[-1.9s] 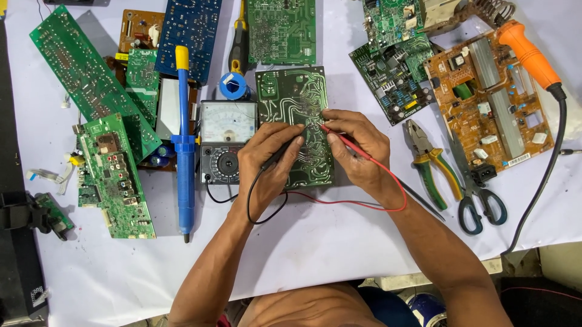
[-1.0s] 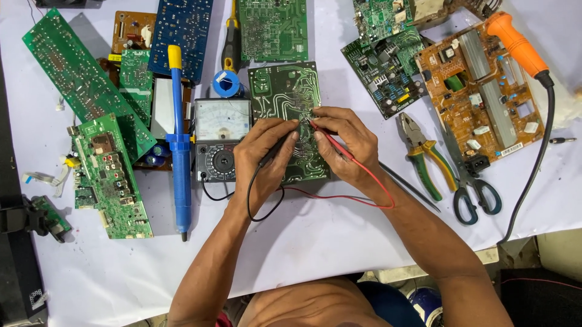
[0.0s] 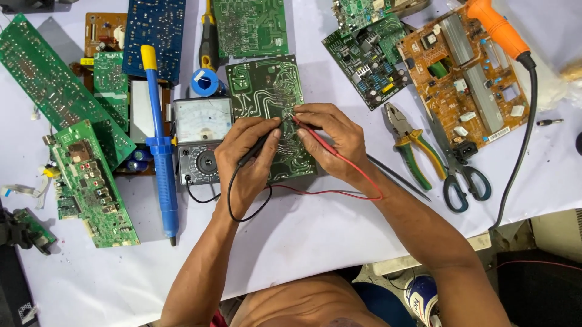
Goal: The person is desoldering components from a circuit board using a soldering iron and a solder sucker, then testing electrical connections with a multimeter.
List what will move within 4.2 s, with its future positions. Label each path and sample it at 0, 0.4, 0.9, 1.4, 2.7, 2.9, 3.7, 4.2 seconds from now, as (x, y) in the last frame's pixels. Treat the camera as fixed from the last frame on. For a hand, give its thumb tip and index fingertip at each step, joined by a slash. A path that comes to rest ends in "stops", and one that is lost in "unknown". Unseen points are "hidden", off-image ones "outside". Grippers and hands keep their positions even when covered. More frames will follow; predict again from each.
red multimeter probe: (316, 136) (322, 137) (325, 136) (332, 139) (346, 133) (348, 157) stops
black multimeter probe: (256, 146) (259, 151) (258, 149) (262, 156) (263, 159) (261, 194) (278, 233) (278, 233)
long flat pointed metal tool: (398, 178) (398, 178) (398, 178) (398, 178) (398, 178) (398, 178) (419, 73) (397, 122)
left hand: (276, 130)/(279, 119) (278, 134)/(281, 125) (278, 131)/(281, 120) (285, 141)/(290, 134) (283, 145)/(286, 132) (281, 174)/(283, 161) (262, 191)/(270, 176) (270, 150)/(234, 117)
right hand: (299, 129)/(296, 117) (304, 132)/(301, 122) (307, 127)/(304, 117) (310, 132)/(309, 126) (326, 131)/(323, 115) (363, 151)/(361, 128) (385, 95)/(382, 82) (326, 116)/(326, 113)

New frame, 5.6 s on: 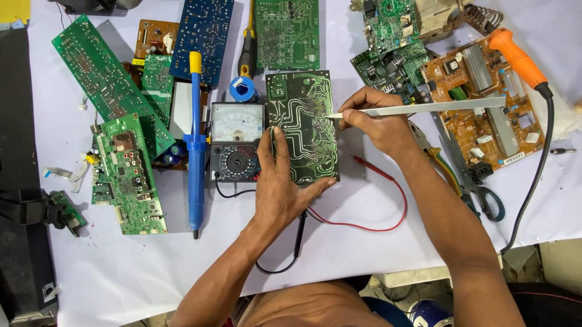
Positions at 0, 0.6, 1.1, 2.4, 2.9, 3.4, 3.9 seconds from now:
long flat pointed metal tool: (418, 108) (423, 127) (421, 128) (403, 131) (407, 122) (412, 120) (411, 129)
right hand: (344, 115)/(342, 115) (349, 127)/(348, 127) (347, 127)/(347, 127) (340, 118)/(337, 114) (340, 114)/(338, 111) (340, 125)/(337, 124) (343, 118)/(341, 117)

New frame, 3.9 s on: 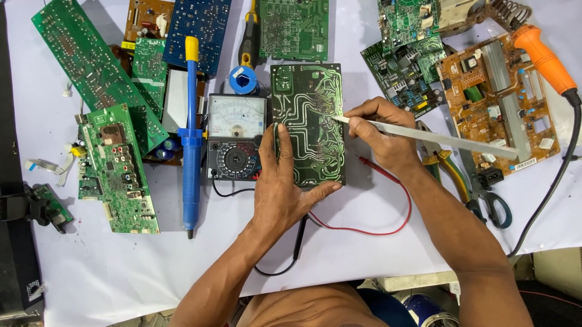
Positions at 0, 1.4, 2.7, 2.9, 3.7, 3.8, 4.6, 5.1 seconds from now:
long flat pointed metal tool: (425, 136) (434, 141) (434, 141) (431, 145) (424, 170) (435, 168) (436, 161) (438, 149)
right hand: (352, 120)/(349, 118) (354, 133)/(352, 133) (350, 147)/(346, 146) (350, 145)/(347, 145) (346, 149)/(343, 150) (347, 149)/(345, 149) (348, 157)/(347, 159) (355, 148)/(354, 150)

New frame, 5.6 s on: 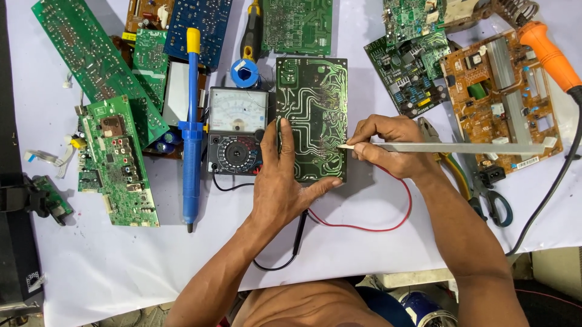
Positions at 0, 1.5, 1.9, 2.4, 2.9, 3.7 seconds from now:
long flat pointed metal tool: (442, 147) (439, 142) (435, 140) (437, 144) (438, 153) (428, 146)
right hand: (356, 146)/(355, 147) (359, 135)/(357, 136) (360, 127)/(357, 125) (358, 132)/(356, 129) (351, 141)/(350, 140) (352, 127)/(350, 124)

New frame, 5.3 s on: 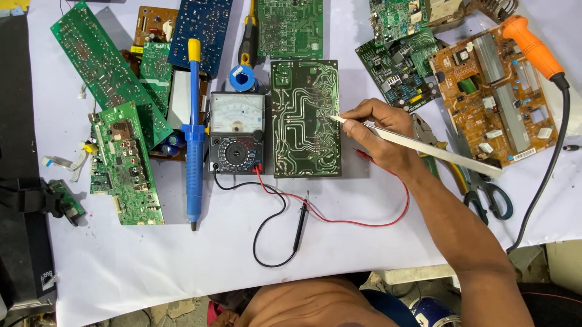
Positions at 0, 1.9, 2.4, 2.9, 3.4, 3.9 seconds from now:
right hand: (348, 123)/(346, 119) (345, 119)/(345, 116) (340, 126)/(340, 124) (342, 123)/(341, 118) (340, 130)/(336, 126) (340, 131)/(339, 127)

